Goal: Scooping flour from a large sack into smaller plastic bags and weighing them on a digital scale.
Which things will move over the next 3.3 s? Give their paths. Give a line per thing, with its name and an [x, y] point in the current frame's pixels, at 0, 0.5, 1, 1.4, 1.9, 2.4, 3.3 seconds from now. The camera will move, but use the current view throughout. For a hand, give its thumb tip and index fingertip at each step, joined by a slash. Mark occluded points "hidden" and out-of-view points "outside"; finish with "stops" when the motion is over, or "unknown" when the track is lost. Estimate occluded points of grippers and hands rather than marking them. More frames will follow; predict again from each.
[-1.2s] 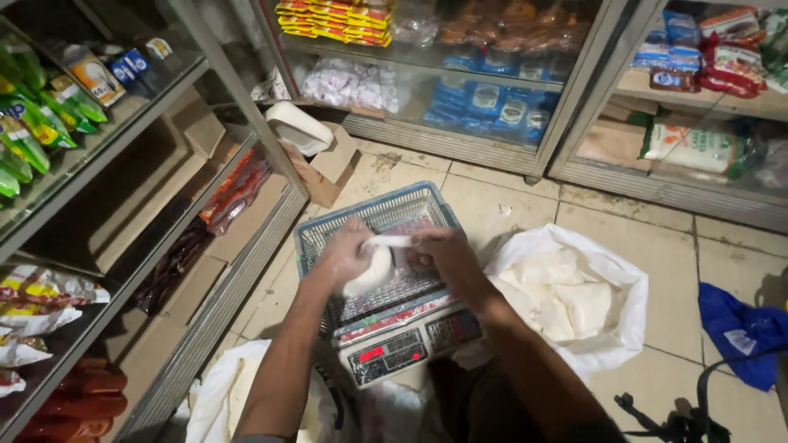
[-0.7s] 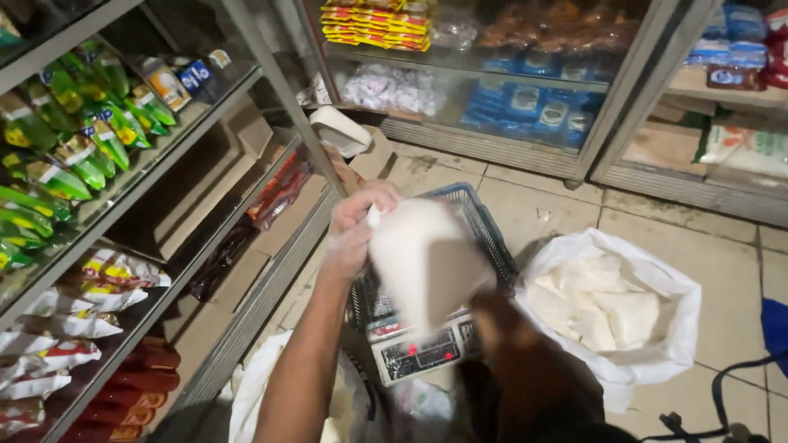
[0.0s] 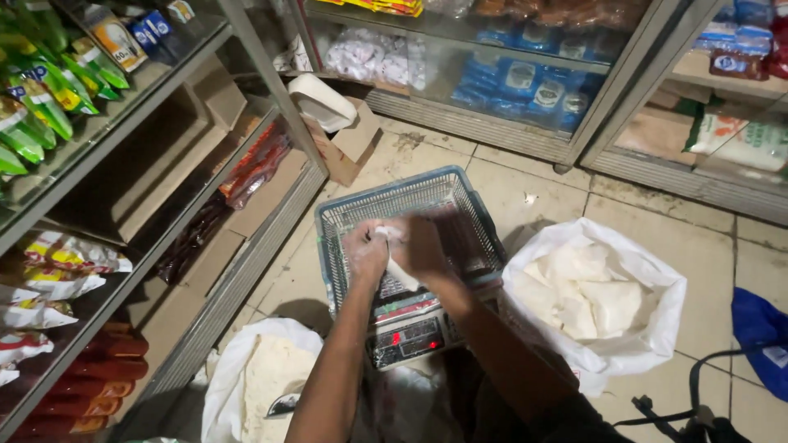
small plastic bag of flour: [399, 267] [399, 264] [396, 265] [399, 269] [394, 263] [393, 266] [414, 274]
left hand: [381, 232]/[386, 232] [387, 236]/[391, 222] [387, 241]/[382, 227] [390, 244]/[386, 233] [381, 241]/[380, 230] [379, 243]/[378, 234] [407, 236]/[411, 239]
right hand: [382, 237]/[383, 227] [395, 239]/[400, 219] [396, 239]/[399, 223] [397, 236]/[398, 225] [391, 238]/[395, 237] stops

